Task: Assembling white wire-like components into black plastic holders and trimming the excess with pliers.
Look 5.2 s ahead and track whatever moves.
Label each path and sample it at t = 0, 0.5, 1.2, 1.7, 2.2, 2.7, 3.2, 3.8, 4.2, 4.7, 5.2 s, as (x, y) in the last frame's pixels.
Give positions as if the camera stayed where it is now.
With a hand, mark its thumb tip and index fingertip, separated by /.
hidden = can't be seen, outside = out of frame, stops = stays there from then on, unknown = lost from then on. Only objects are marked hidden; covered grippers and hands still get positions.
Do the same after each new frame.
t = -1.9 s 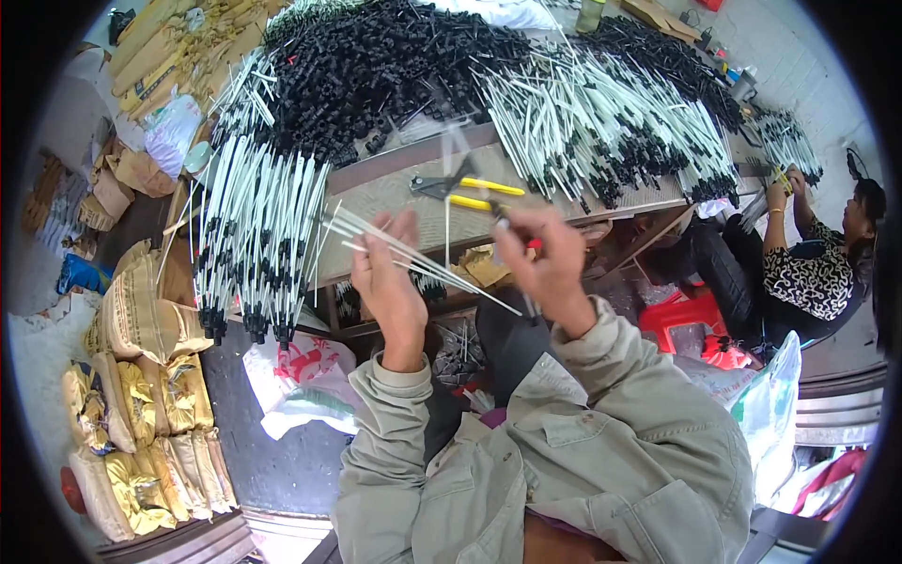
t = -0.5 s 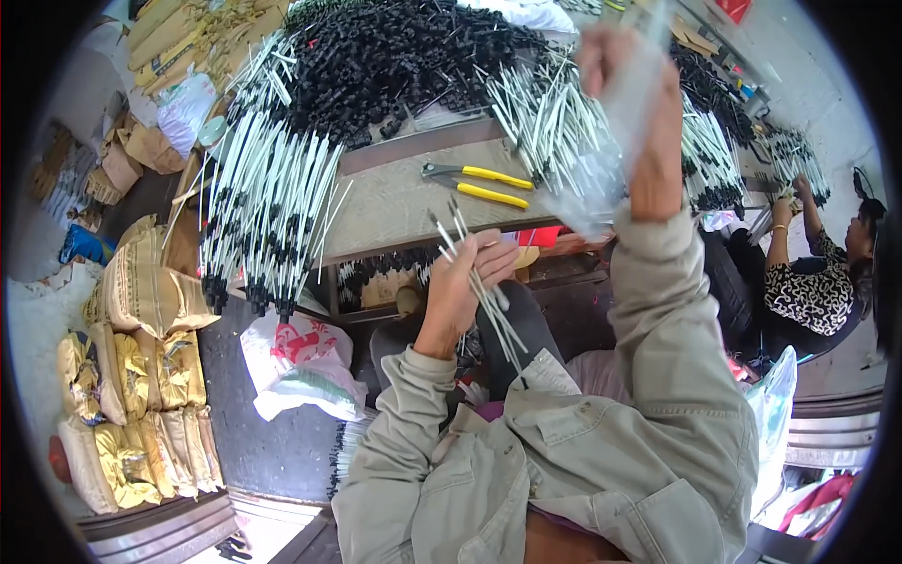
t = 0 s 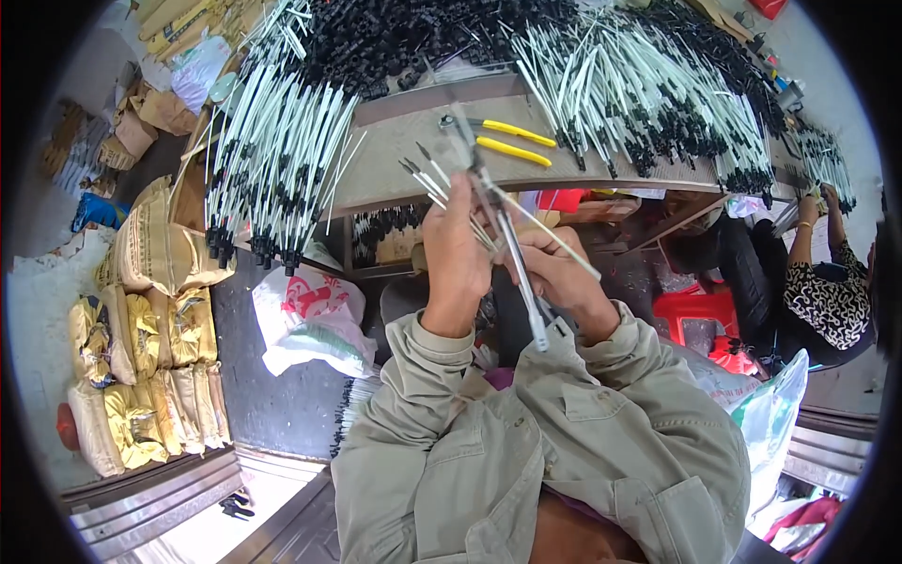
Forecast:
bundle of white ribs with black tips: (462, 214) (442, 235) (450, 245) (448, 247) (428, 201) (293, 216) (266, 427) (375, 320) (349, 327) (373, 282) (374, 241)
white rib with black joints: (500, 219) (460, 222) hidden hidden hidden hidden hidden hidden hidden hidden hidden
white rib with black joints: hidden hidden hidden (543, 94) (489, 42) hidden hidden hidden hidden hidden hidden
white rib with black joints: hidden hidden hidden hidden hidden (472, 227) (487, 234) (471, 229) (483, 190) (471, 220) (508, 236)
left hand: (454, 178)/(482, 172) (427, 184)/(426, 174) (438, 207)/(459, 200) (440, 213)/(463, 212) (416, 154)/(431, 140) (227, 223)/(218, 192) (187, 440)/(204, 412) (348, 289)/(345, 289) (320, 293)/(323, 292) (361, 239)/(375, 233) (375, 221)/(380, 214)
right hand: (511, 252)/(500, 264) (535, 68)/(536, 74) (536, 39)/(548, 50) (533, 50)/(540, 48) (485, 39)/(501, 37) (537, 72)/(528, 67) (549, 81)/(554, 73) (563, 178)/(552, 190) (475, 280)/(461, 279) (507, 341)/(496, 340) (523, 303)/(510, 306)

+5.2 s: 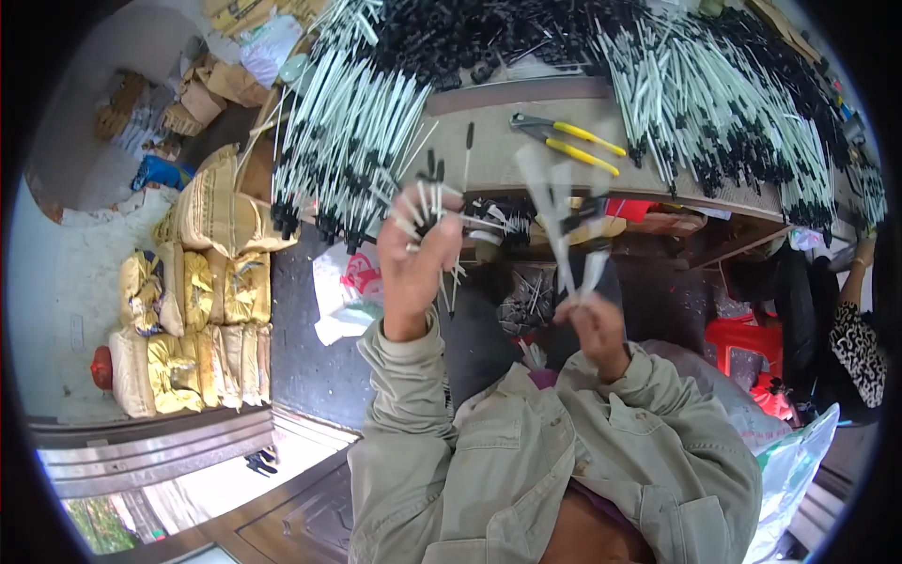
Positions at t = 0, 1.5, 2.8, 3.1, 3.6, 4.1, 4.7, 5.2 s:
bundle of white ribs with black tips: (434, 226) (463, 228) (490, 181) (489, 199) (468, 226) (506, 231) (565, 221) (492, 242)
white rib with black joints: (571, 233) hidden (544, 172) (505, 179) hidden hidden hidden hidden
white rib with black joints: hidden hidden hidden hidden hidden (693, 5) (652, 222) (497, 188)
left hand: (437, 207)/(443, 199) (407, 178)/(399, 164) (497, 152)/(506, 137) (463, 156)/(482, 158) (453, 213)/(467, 201) (527, 221)/(536, 206) (564, 183)/(579, 174) (510, 222)/(509, 200)
right hand: (576, 303)/(562, 304) (558, 306)/(556, 312) (593, 207)/(597, 194) (575, 216)/(572, 207) (681, 39)/(686, 36) (705, 2)/(710, 0) (667, 257)/(665, 235) (582, 180)/(581, 157)

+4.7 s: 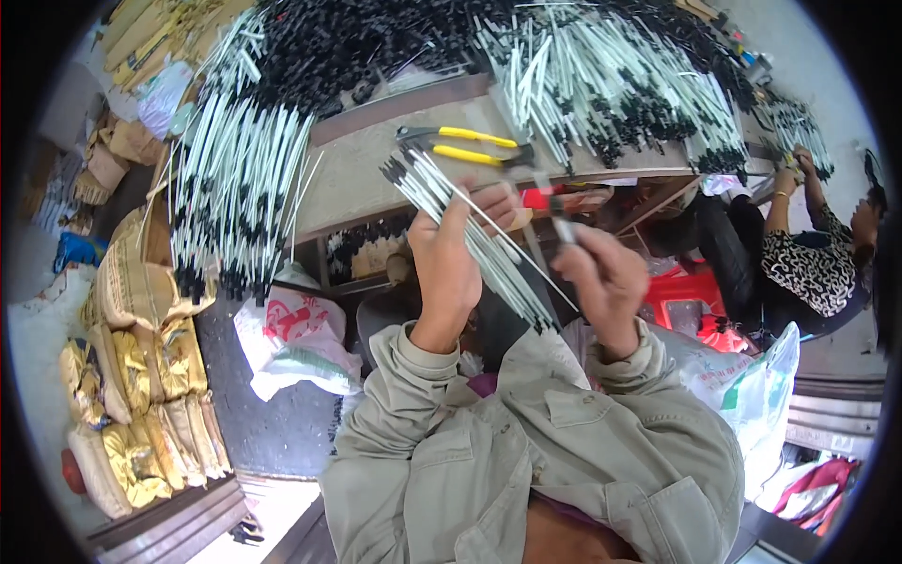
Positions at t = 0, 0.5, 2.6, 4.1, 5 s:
bundle of white ribs with black tips: (468, 233) (395, 272) (447, 324) (394, 192) (387, 190)
white rib with black joints: (557, 214) (389, 216) hidden hidden hidden
thin metal wire: hidden hidden hidden (412, 73) (408, 161)
left hand: (460, 195)/(474, 182) (409, 248)/(404, 225) (466, 407)/(499, 382) (405, 198)/(422, 185) (408, 201)/(407, 180)
right hand: (580, 245)/(573, 224) (479, 187)/(475, 164) (494, 170)/(399, 201) (420, 63)/(427, 62) (462, 172)/(428, 147)

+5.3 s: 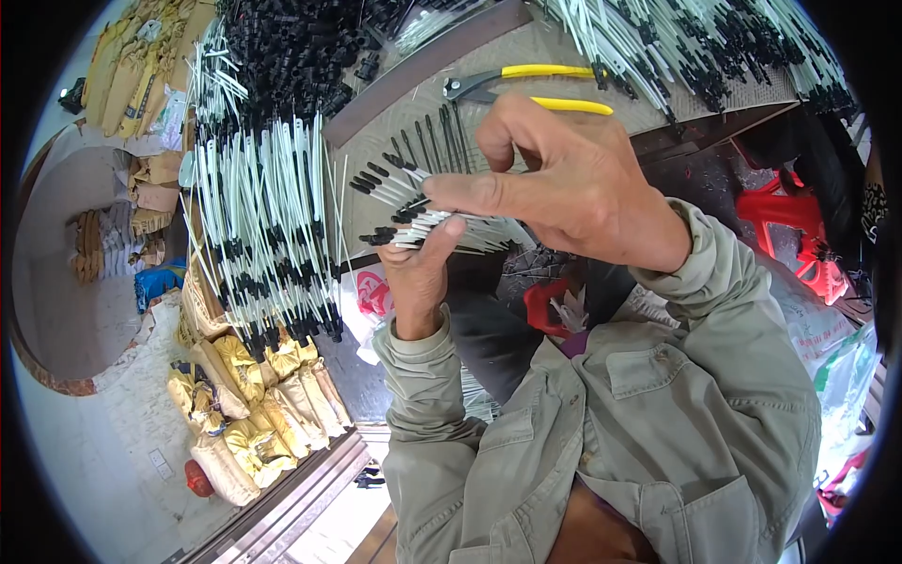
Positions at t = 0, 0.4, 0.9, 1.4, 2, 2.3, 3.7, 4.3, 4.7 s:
bundle of white ribs with black tips: (430, 214) (429, 218) (422, 215) (423, 215) (430, 215) (430, 215) (448, 210) (437, 202) (437, 204)
thin metal wire: (426, 202) (420, 206) (411, 214) (418, 219) (422, 224) (420, 224) (449, 226) (432, 196) (433, 193)
thin metal wire: hidden hidden hidden hidden hidden hidden (413, 28) (410, 152) (419, 149)
left hand: (456, 220)/(440, 195) (453, 223)/(436, 200) (452, 222)/(445, 206) (445, 222)/(453, 211) (422, 230)/(446, 215) (439, 231)/(439, 212) (487, 233)/(490, 204) (478, 215)/(483, 189) (477, 215)/(481, 193)
right hand: (513, 184)/(444, 184) (507, 186)/(438, 187) (497, 196)/(440, 192) (481, 218)/(444, 203) (489, 205)/(455, 197) (486, 203)/(452, 195) (425, 7)/(428, 3) (452, 140)/(440, 134) (474, 132)/(441, 128)

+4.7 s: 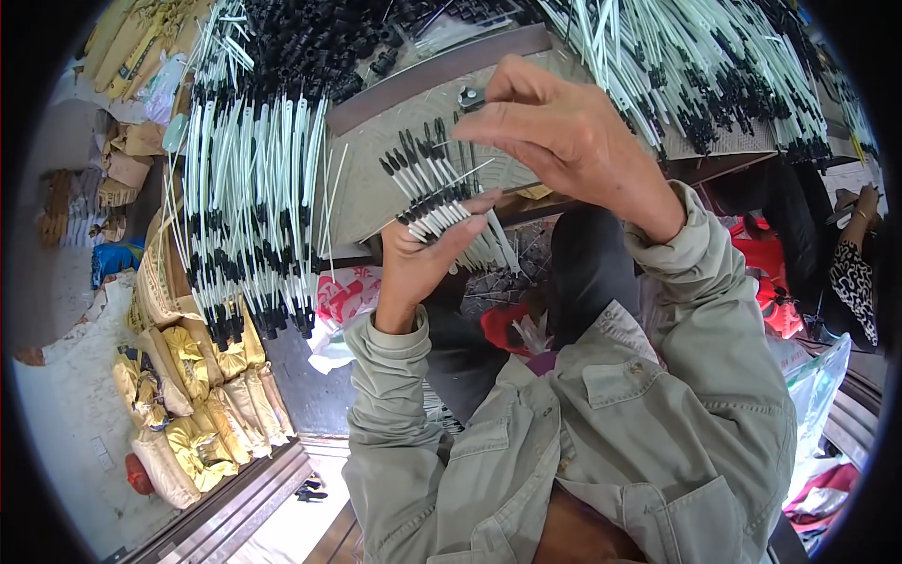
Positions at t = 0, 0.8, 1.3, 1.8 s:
right hand: (501, 137)/(473, 126) (498, 138)/(465, 131) (483, 145)/(454, 135) (476, 149)/(456, 140)

